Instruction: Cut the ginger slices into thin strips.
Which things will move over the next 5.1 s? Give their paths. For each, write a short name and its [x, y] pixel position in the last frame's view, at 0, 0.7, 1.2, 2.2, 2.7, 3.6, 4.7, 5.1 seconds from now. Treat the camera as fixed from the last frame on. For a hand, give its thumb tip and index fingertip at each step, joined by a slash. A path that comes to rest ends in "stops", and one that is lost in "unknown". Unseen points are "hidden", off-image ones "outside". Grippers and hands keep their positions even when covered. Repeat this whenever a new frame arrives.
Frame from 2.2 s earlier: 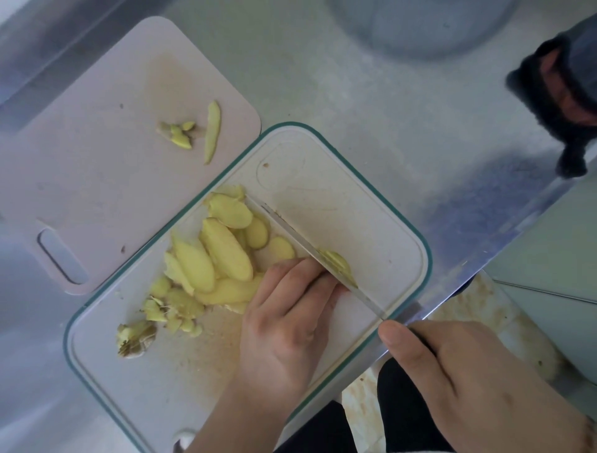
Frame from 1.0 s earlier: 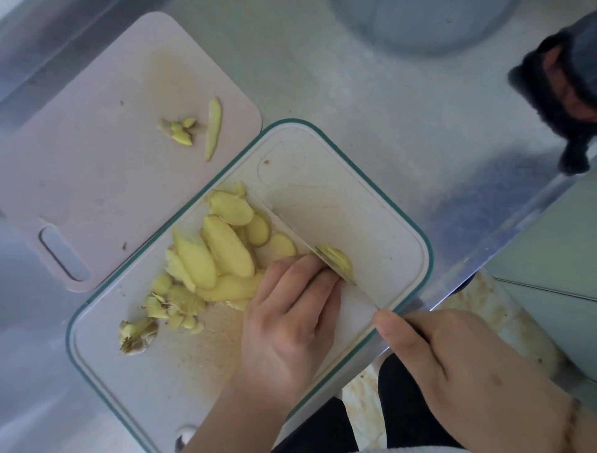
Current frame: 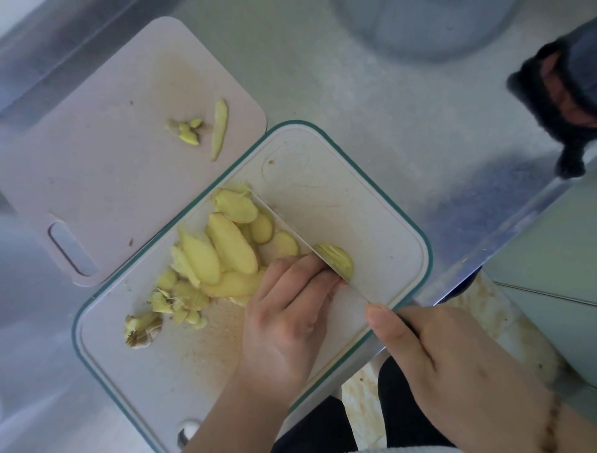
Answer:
cleaver with black handle: [325, 262] [332, 262] [324, 258] [335, 272] [338, 286] [337, 284] [369, 282] [369, 285]
left hand: [321, 264]/[325, 271] [297, 279]/[321, 271] [299, 276]/[322, 270] [294, 278]/[316, 272] [288, 280]/[314, 280] [289, 281]/[314, 282] [329, 270]/[335, 265] [331, 268]/[338, 262]
right hand: [382, 321]/[419, 368] [390, 327]/[405, 361] [382, 324]/[415, 358] [408, 343]/[419, 376] [416, 362]/[409, 396] [399, 356]/[390, 391] [464, 352]/[418, 368] [461, 362]/[450, 383]

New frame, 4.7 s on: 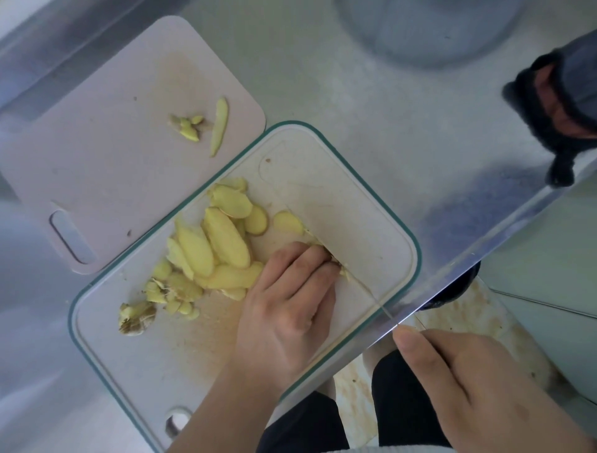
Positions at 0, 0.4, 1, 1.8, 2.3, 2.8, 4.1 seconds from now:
cleaver with black handle: [354, 279] [356, 283] [351, 281] [382, 264] [358, 313] [353, 216] [319, 214]
small stack of ginger slices: [333, 259] [332, 254] [328, 250] [315, 176] stops
left hand: [320, 268]/[326, 263] [322, 266]/[330, 260] [314, 273]/[321, 266] [271, 249]/[273, 241] [239, 198]/[213, 172] [245, 212]/[249, 204] [250, 298]/[242, 256]
right hand: [437, 348]/[397, 363] [436, 357]/[431, 381] [411, 360]/[387, 383] [447, 309]/[514, 366] [439, 325]/[521, 352] [411, 207]/[483, 224] [385, 253]/[408, 233]

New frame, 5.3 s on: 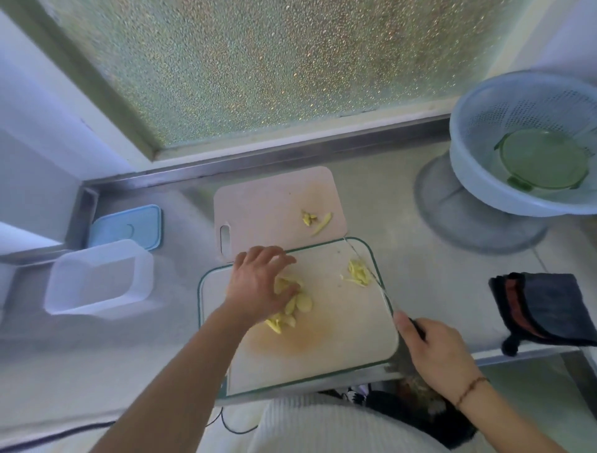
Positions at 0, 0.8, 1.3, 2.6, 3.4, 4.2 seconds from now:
cleaver with black handle: [375, 283] [335, 295] [333, 293] [333, 290] [357, 297] [363, 303]
small stack of ginger slices: hidden hidden hidden [298, 296] [319, 307] [316, 312]
small round ginger slice: [303, 303] [303, 303] [274, 305] hidden hidden hidden
left hand: [293, 282]/[288, 265] [273, 318]/[279, 295] [290, 311]/[285, 291] [292, 295]/[292, 281] [306, 301]/[309, 291] [304, 307]/[307, 283]
right hand: [395, 315]/[412, 350] [353, 325]/[376, 354] [352, 324]/[371, 354] [352, 326]/[376, 356] [381, 331]/[400, 361] [389, 341]/[412, 373]

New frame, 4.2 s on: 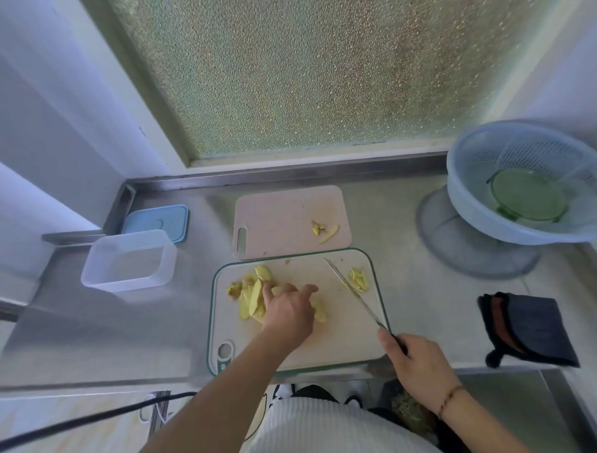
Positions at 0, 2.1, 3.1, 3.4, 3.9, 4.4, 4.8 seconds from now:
cleaver with black handle: [360, 299] [324, 314] [317, 302] [323, 309] [325, 318] stops
left hand: [308, 304]/[312, 284] [319, 312]/[318, 312] [316, 309]/[316, 310] [314, 310]/[314, 310] [314, 311]/[313, 311] [314, 310]/[314, 310] [305, 304]/[311, 312]
right hand: [380, 332]/[399, 364] [327, 332]/[325, 346] [326, 321]/[339, 363] [335, 327]/[326, 343] [340, 331]/[333, 354] [336, 329]/[333, 370] [333, 333]/[329, 372]

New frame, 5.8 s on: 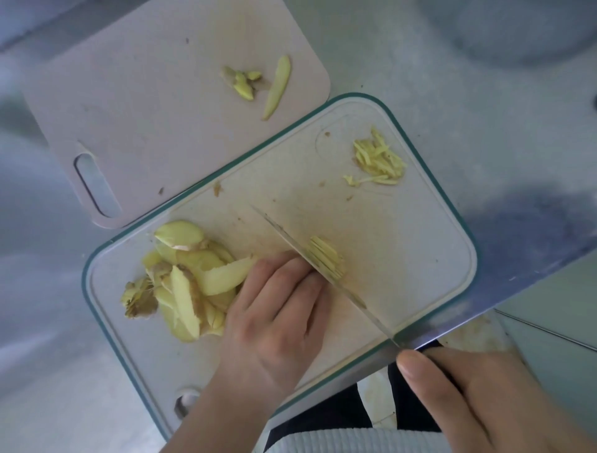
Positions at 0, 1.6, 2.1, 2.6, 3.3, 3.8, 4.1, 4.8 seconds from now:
cleaver with black handle: [338, 288] [353, 323] [377, 178] [359, 244] [387, 221] [376, 254] [364, 278] [422, 273]
small stack of ginger slices: [326, 257] [353, 150] stops
long ginger slice: [227, 276] [227, 276] [227, 276] [238, 257] [285, 256] [318, 255] [318, 255] [325, 239]
left hand: [308, 267]/[308, 268] [287, 283]/[302, 287] [301, 283]/[308, 292] [233, 274]/[240, 251] [321, 254]/[317, 208] [214, 300]/[232, 266] [247, 302]/[228, 246] [315, 282]/[316, 271]
right hand: [401, 339]/[382, 369] [399, 378]/[419, 425] [451, 210]/[509, 262] [440, 314]/[470, 343] [469, 292]/[512, 343] [467, 339]/[525, 380] [464, 372]/[536, 413] [521, 369]/[572, 411]

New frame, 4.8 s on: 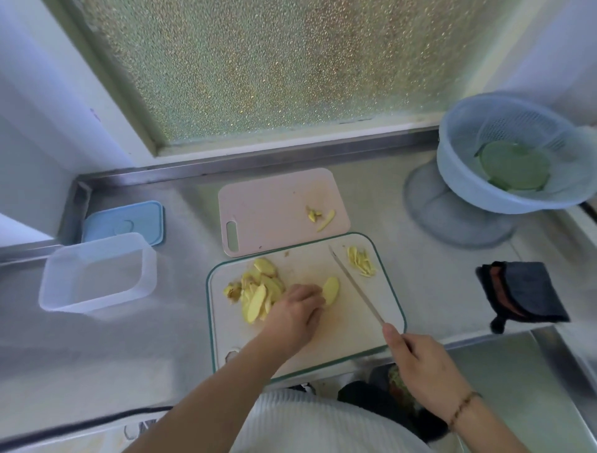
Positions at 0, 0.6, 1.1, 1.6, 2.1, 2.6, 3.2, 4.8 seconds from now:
cleaver with black handle: [362, 293] [355, 294] [348, 301] [344, 297] [346, 298] [349, 310] [356, 313] [345, 296]
long ginger slice: [330, 290] [333, 297] [340, 311] hidden hidden hidden hidden [336, 308]
left hand: [321, 307]/[322, 306] [321, 304]/[326, 296] [336, 307]/[338, 299] [337, 309]/[337, 306] [320, 302]/[325, 303] [346, 283]/[349, 286] [352, 252]/[354, 256] [333, 312]/[333, 307]
right hand: [384, 326]/[407, 363] [366, 327]/[377, 368] [369, 324]/[363, 359] [350, 329]/[346, 343] [363, 316]/[380, 346] [357, 328]/[386, 349] [371, 337]/[395, 359] [355, 327]/[357, 353]

